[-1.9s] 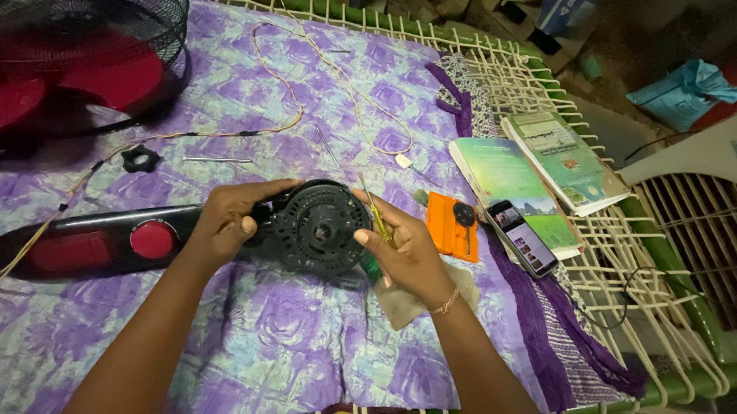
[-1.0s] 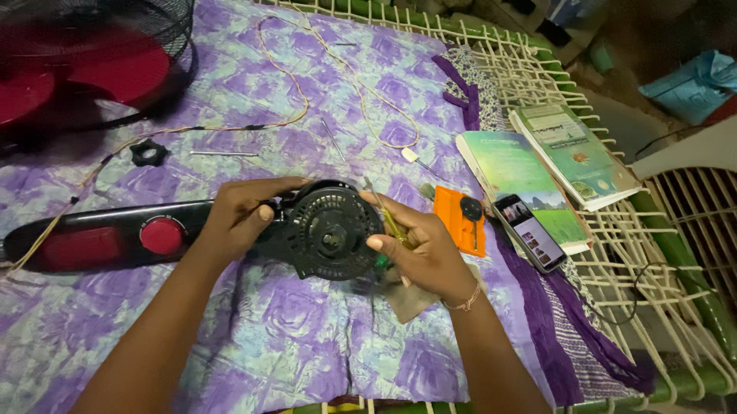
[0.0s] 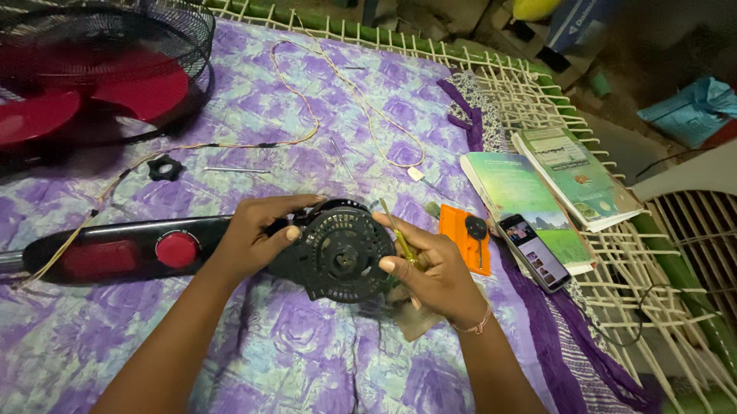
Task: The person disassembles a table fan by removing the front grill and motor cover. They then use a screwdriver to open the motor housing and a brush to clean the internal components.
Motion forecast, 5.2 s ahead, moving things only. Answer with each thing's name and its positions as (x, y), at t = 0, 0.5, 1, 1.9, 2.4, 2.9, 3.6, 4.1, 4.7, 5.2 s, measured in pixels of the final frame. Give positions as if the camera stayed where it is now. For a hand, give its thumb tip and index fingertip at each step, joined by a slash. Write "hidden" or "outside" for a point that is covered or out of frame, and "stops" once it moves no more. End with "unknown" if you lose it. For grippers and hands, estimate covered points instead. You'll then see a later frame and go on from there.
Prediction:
black fan body with motor housing: (309, 236) (322, 223) (340, 233) stops
round black motor cover: (344, 255) (347, 268) (455, 172) (417, 170) stops
yellow screwdriver: (401, 238) (408, 238) (493, 214) (444, 232) (423, 221) (422, 212) (445, 225) (446, 224) (387, 287) (387, 287)
left hand: (301, 233)/(316, 200) (309, 230)/(318, 194) (321, 227)/(323, 194) (312, 221)/(319, 197) (314, 216)/(318, 193) (313, 218)/(315, 196) (327, 256)/(317, 193) stops
right hand: (383, 264)/(377, 218) (391, 264)/(383, 222) (485, 196)/(479, 183) (438, 206)/(435, 188) (416, 214)/(418, 186) (414, 220)/(421, 190) (463, 223)/(502, 199) (466, 215)/(485, 197) (430, 234)/(420, 225) (415, 245)/(412, 241)

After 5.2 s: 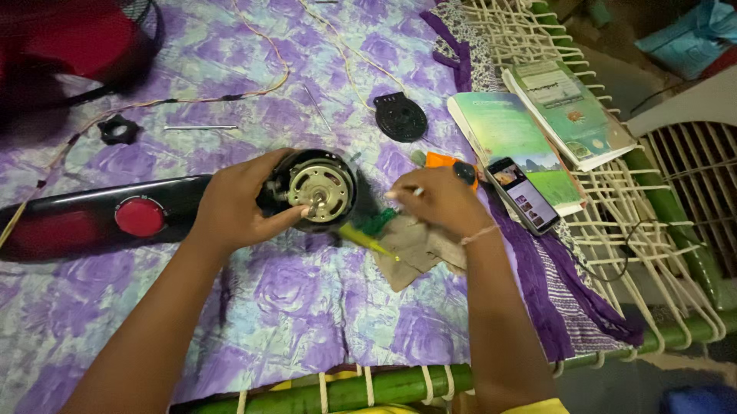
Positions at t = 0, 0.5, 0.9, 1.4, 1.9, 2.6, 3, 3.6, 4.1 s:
dark-handled paintbrush: (419, 159) (419, 159) (432, 174) (446, 190) (489, 180) (439, 172) (400, 223) (390, 212) (371, 224)
orange tool pouch: (447, 166) (447, 185) (410, 164) stops
small round black cap: (464, 173) (464, 173) (432, 163) stops
left hand: (306, 213)/(290, 148) (308, 210)/(292, 151) (308, 211)/(291, 151) (309, 210)/(292, 152) (310, 227)/(292, 149) (298, 220)/(286, 142) stops
right hand: (400, 200)/(397, 196) (460, 192)/(470, 189) (430, 196)/(426, 177) (458, 206)/(462, 200) (499, 154)/(511, 157) (428, 161)/(441, 169) (395, 200)/(391, 203) (382, 195)/(384, 200) (358, 205)/(364, 208)

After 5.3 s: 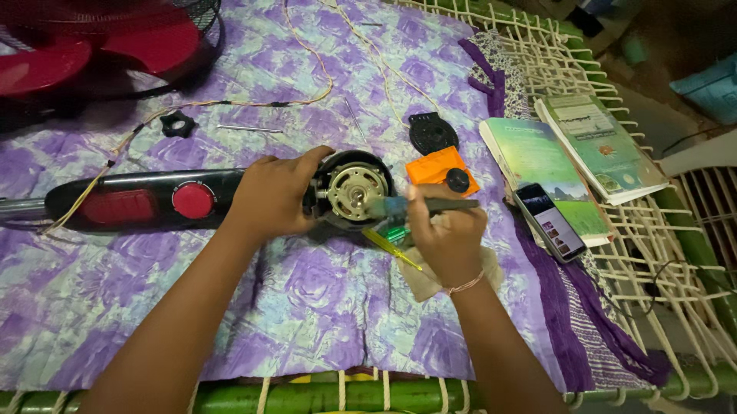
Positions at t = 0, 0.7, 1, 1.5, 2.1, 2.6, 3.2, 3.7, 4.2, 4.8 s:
black fan body with motor housing: (352, 190) (352, 193) (353, 191) (351, 190) (353, 195) (352, 218) (352, 220) (355, 200) (351, 178) (352, 188)
dark-handled paintbrush: (417, 205) (412, 211) (407, 199) (404, 197) (403, 193) (397, 218) (413, 204) (449, 165) (433, 164) (390, 194)
left hand: (330, 213)/(327, 147) (333, 216)/(326, 150) (330, 217)/(326, 148) (324, 221)/(324, 145) (312, 221)/(322, 165) (309, 241)/(332, 187) (312, 245)/(335, 188) (310, 223)/(317, 162) (316, 209)/(311, 154) (312, 217)/(312, 160)
right hand: (413, 190)/(414, 196) (406, 202)/(406, 202) (401, 199)/(405, 194) (399, 202)/(396, 188) (404, 198)/(410, 192) (375, 214)/(379, 204) (446, 202)/(436, 195) (472, 172)/(469, 162) (466, 177)/(449, 163) (386, 207)/(395, 193)

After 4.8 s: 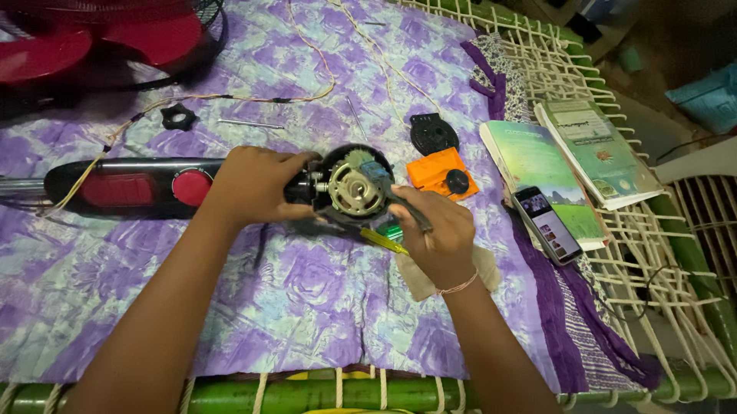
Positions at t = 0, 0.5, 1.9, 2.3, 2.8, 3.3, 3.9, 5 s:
black fan body with motor housing: (352, 185) (350, 215) (348, 201) (347, 187) (347, 183) (348, 185) (348, 187) (343, 191)
dark-handled paintbrush: (391, 192) (368, 236) (414, 177) (427, 185) (408, 195) (408, 203) (412, 206) (380, 160)
left hand: (312, 214)/(313, 156) (303, 245)/(332, 178) (304, 220)/(320, 159) (311, 210)/(309, 143) (310, 212)/(295, 155) (310, 211)/(295, 161) (310, 213)/(295, 162) (306, 227)/(316, 126)
right hand: (388, 205)/(397, 191) (360, 239)/(362, 225) (423, 195)/(426, 186) (441, 191)/(446, 182) (416, 200)/(415, 193) (418, 202)/(413, 198) (426, 201)/(422, 198) (359, 225)/(376, 173)

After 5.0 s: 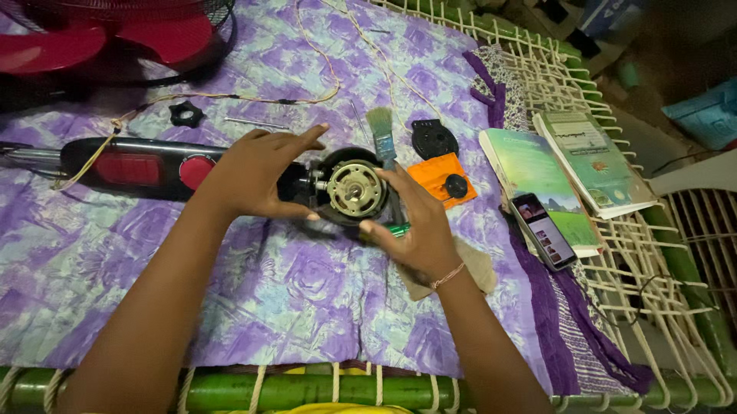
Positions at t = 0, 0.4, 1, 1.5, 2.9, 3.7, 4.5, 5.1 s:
black fan body with motor housing: (350, 187) (349, 213) (356, 206) (356, 202) (360, 189) (360, 198) stops
left hand: (312, 221)/(327, 123) (328, 229)/(343, 190) (332, 227)/(344, 217) (327, 221)/(339, 217) (346, 203)/(353, 196) (342, 204)/(351, 188) (331, 188)/(354, 182) (356, 195)/(344, 183)
right hand: (365, 220)/(383, 170) (350, 261)/(370, 171) (351, 252)/(374, 167) (352, 249)/(376, 167) (359, 229)/(383, 161) (350, 245)/(378, 166) stops

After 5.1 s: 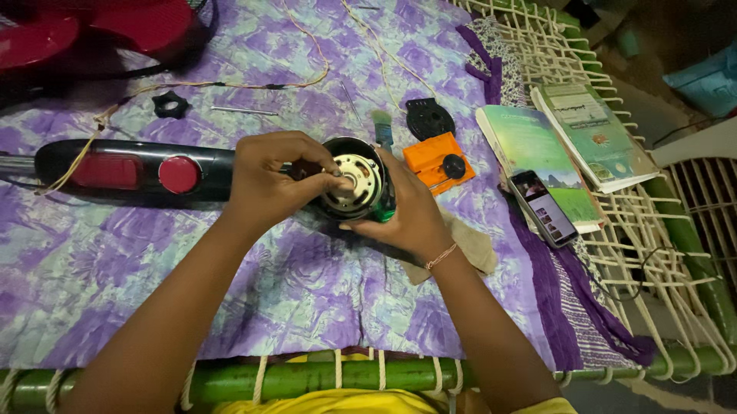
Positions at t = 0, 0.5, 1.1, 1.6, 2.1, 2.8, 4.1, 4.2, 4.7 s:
dark-handled paintbrush: (385, 138) (384, 138) (383, 136) (381, 135) (383, 136) (415, 119) (436, 177) (447, 176) (420, 184)
left hand: (344, 181)/(331, 168) (321, 174)/(336, 144) (340, 192)/(350, 170) (332, 182)/(342, 169) (333, 185)/(342, 167) (333, 198)/(342, 170) (337, 188)/(337, 173) (337, 187)/(335, 172) (338, 189)/(331, 177)
right hand: (345, 228)/(375, 147) (344, 227)/(374, 147) (344, 226)/(375, 147) (344, 229)/(374, 147) (345, 228)/(373, 147) (420, 170)/(410, 133) (395, 174)/(396, 170) (405, 170)/(407, 167) (390, 177)/(393, 174)

